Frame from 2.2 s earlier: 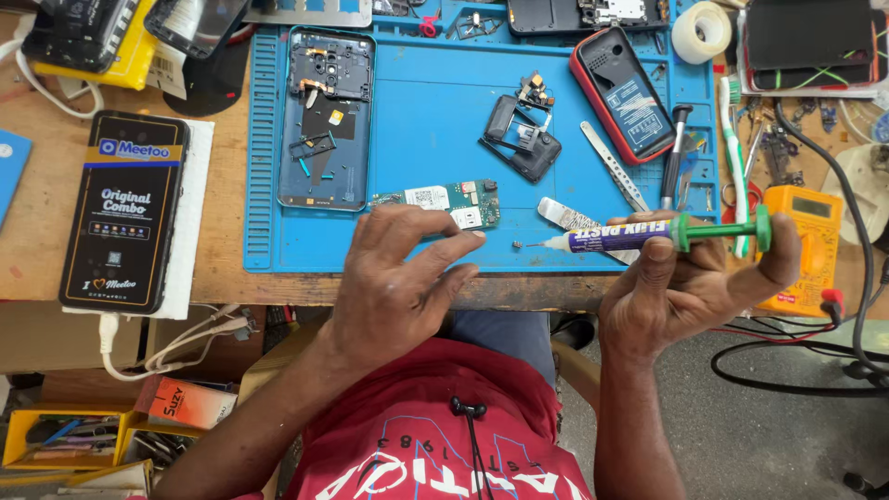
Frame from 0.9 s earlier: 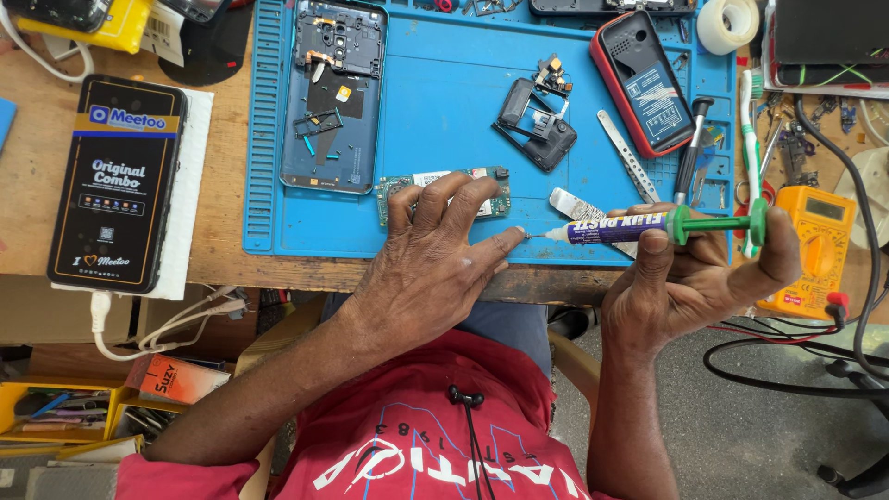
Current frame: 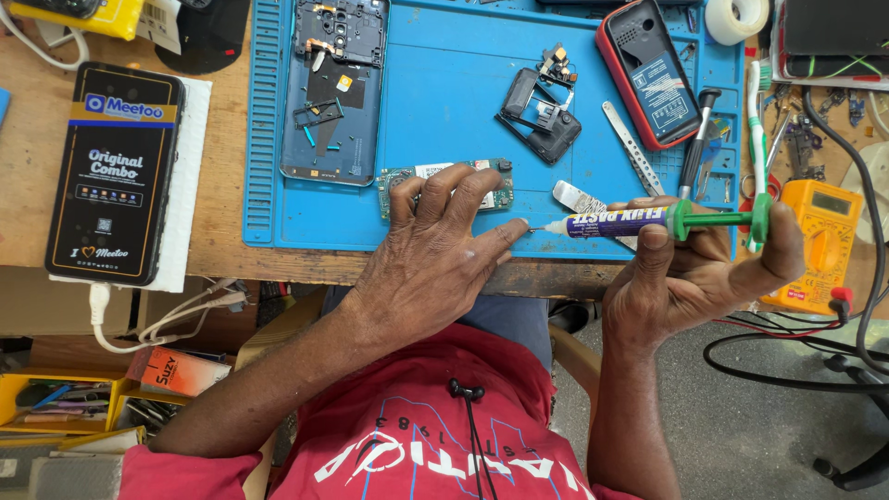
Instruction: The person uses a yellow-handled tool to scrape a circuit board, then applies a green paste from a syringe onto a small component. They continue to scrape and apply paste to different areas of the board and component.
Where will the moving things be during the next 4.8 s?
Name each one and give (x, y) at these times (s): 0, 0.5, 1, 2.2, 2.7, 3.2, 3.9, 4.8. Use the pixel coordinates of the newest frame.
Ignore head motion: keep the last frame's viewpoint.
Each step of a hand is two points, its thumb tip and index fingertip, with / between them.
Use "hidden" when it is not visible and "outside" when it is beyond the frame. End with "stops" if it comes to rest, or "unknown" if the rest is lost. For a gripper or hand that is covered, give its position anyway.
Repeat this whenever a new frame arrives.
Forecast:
flux paste syringe with green plunger: (653, 221) (659, 221) (656, 224) (669, 127) (578, 95) stops
yellow-handled soldering iron: hidden hidden hidden hidden outside outside (729, 379) (642, 329)
left hand: (504, 260)/(519, 226) (502, 256)/(516, 223) (521, 245)/(534, 230) (490, 255)/(500, 237) (488, 241)/(500, 218) (449, 201)/(462, 180) (520, 266)/(528, 250) (496, 279)/(510, 256)
right hand: (653, 217)/(766, 224) (657, 219)/(777, 227) (658, 221)/(773, 231) (666, 116)/(706, 88) (855, 337)/(864, 329) outside (744, 404)/(755, 383) (619, 315)/(626, 302)

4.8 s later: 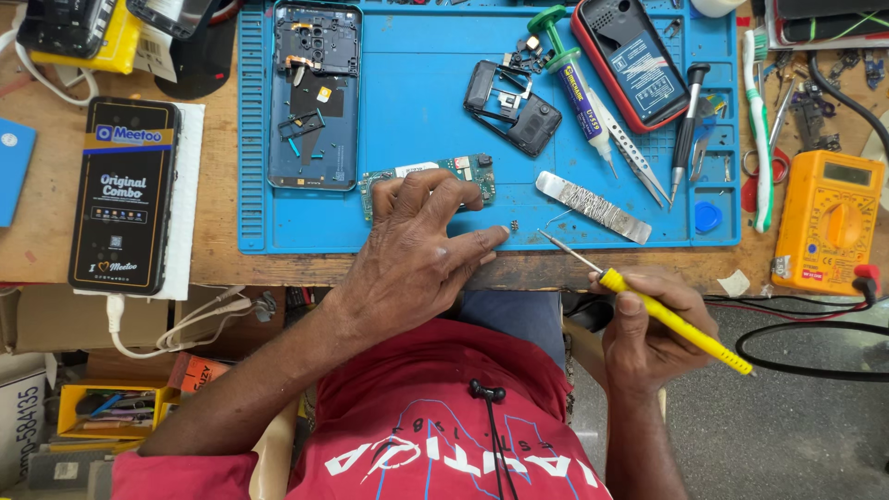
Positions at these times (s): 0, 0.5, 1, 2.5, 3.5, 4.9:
flux paste syringe with green plunger: (572, 81) (572, 81) (572, 81) (459, 192) (462, 199) (462, 202)
yellow-handled soldering iron: (647, 301) (620, 299) (650, 310) (716, 265) (713, 265) (704, 266)
left hand: (490, 262)/(502, 237) (488, 262)/(502, 233) (484, 234)/(492, 203) (465, 232)/(391, 163) (469, 235)/(408, 170) (464, 236)/(406, 177)
right hand: (627, 290)/(634, 276) (597, 282)/(604, 270) (628, 297)/(635, 279) (636, 256)/(697, 254) (629, 257)/(690, 255) (621, 256)/(682, 253)

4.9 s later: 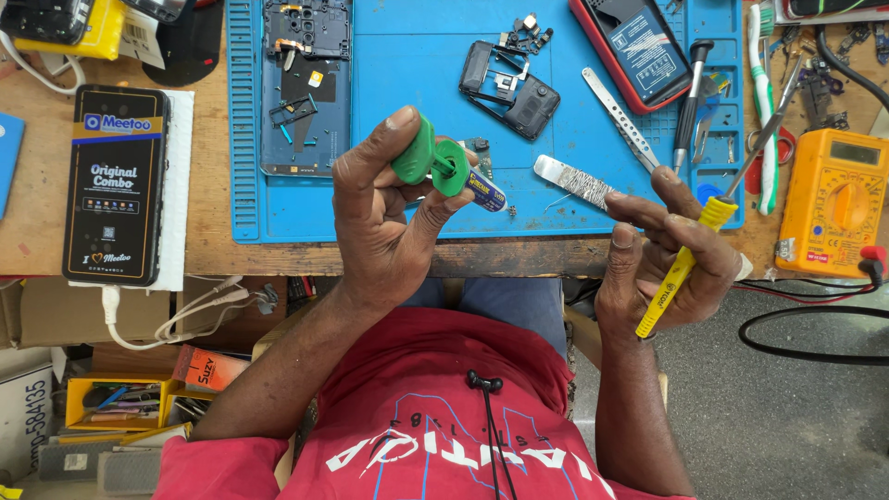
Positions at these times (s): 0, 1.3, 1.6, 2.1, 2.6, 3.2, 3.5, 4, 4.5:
flux paste syringe with green plunger: (461, 176) (447, 170) (443, 169) (441, 170) (438, 168) (434, 167) (428, 165) (444, 165) (453, 173)
yellow-handled soldering iron: (707, 231) (560, 192) (561, 195) (557, 192) (562, 190) (566, 166) (568, 168) (556, 180) (573, 187)
tiny metal electronic component: (511, 212) (509, 209) (507, 208) (505, 207) (506, 204) (509, 195) (513, 197) (508, 208) (503, 210)
left hand: (464, 199)/(405, 132) (455, 195)/(378, 130) (451, 196)/(373, 130) (449, 194)/(372, 132) (447, 192)/(365, 129) (440, 190)/(356, 126) (435, 186)/(346, 123) (446, 190)/(366, 122) (457, 196)/(387, 129)
right hand: (623, 225)/(685, 220) (532, 226)/(531, 189) (533, 226)/(529, 195) (533, 228)/(526, 191) (536, 225)/(531, 186) (507, 204)/(540, 144) (515, 206)/(540, 146) (513, 225)/(528, 165) (517, 228)/(541, 171)

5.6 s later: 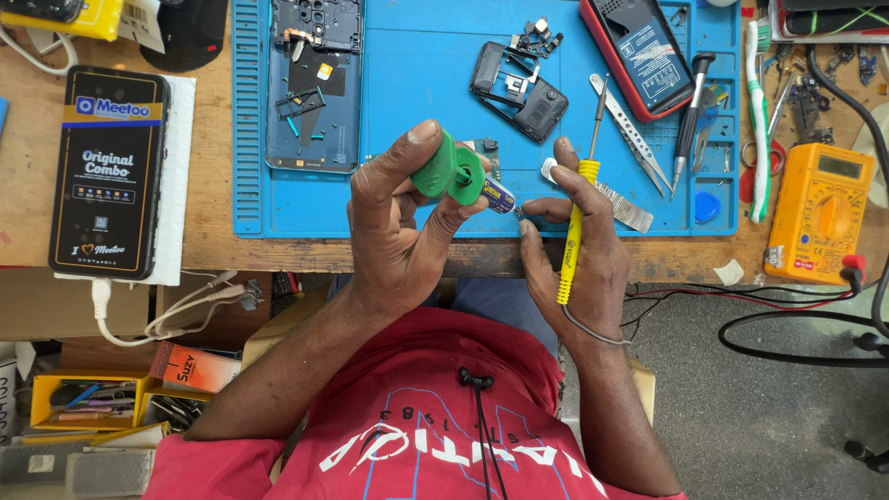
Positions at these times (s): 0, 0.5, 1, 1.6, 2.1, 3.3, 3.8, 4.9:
flux paste syringe with green plunger: (475, 181) (476, 180) (477, 182) (461, 177) (341, 28) (382, 54) stops
yellow-handled soldering iron: (583, 190) (583, 190) (584, 191) (586, 192) (589, 202) (698, 157) (622, 218) (555, 178)
perforated metal tweezers: (632, 135) (632, 135) (632, 135) (632, 135) (632, 135) (611, 145) (501, 230) (459, 221)
left hand: (481, 205)/(431, 141) (479, 206)/(432, 142) (480, 209)/(430, 143) (466, 199)/(398, 133) (366, 43)/outside (463, 134)/(468, 114) (473, 249)/(509, 208) (415, 249)/(451, 205)
right hand: (525, 227)/(557, 175) (523, 229)/(557, 175) (524, 227)/(558, 173) (524, 224)/(559, 172) (529, 230)/(564, 178) (643, 188)/(679, 132) (548, 247)/(582, 213) (516, 224)/(522, 172)

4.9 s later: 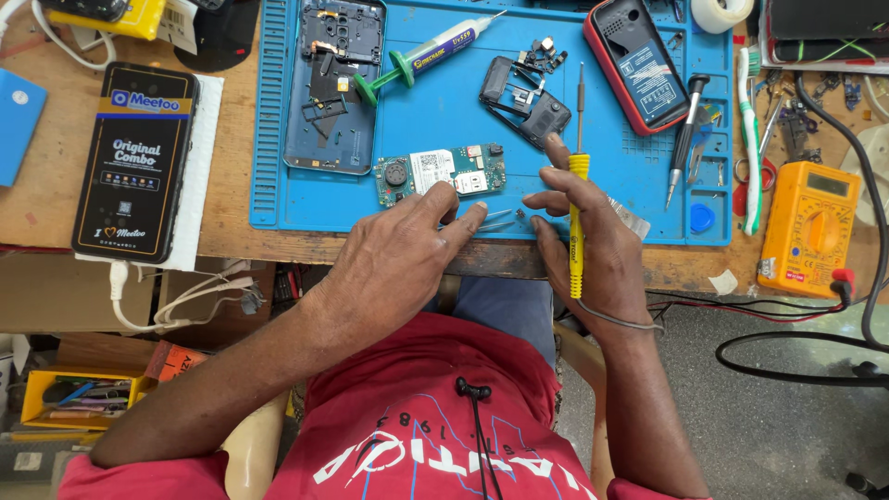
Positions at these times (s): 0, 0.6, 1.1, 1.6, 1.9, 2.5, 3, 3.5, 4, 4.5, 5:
yellow-handled soldering iron: (578, 181) (568, 173) (566, 179) (569, 196) (620, 223) (610, 290) (601, 288) (600, 289) (600, 288) (606, 286) (598, 288)
left hand: (439, 246)/(476, 204) (442, 245)/(477, 203) (445, 243)/(480, 202) (456, 240)/(484, 204) stops
right hand: (537, 226)/(548, 173) (527, 220)/(541, 165) (538, 227)/(540, 170) (541, 233)/(542, 188) (596, 241)/(607, 193) (584, 266)/(592, 254) (573, 266)/(582, 254) (572, 266)/(581, 255) (571, 266)/(579, 253) (582, 263)/(590, 251) (570, 265)/(580, 253)

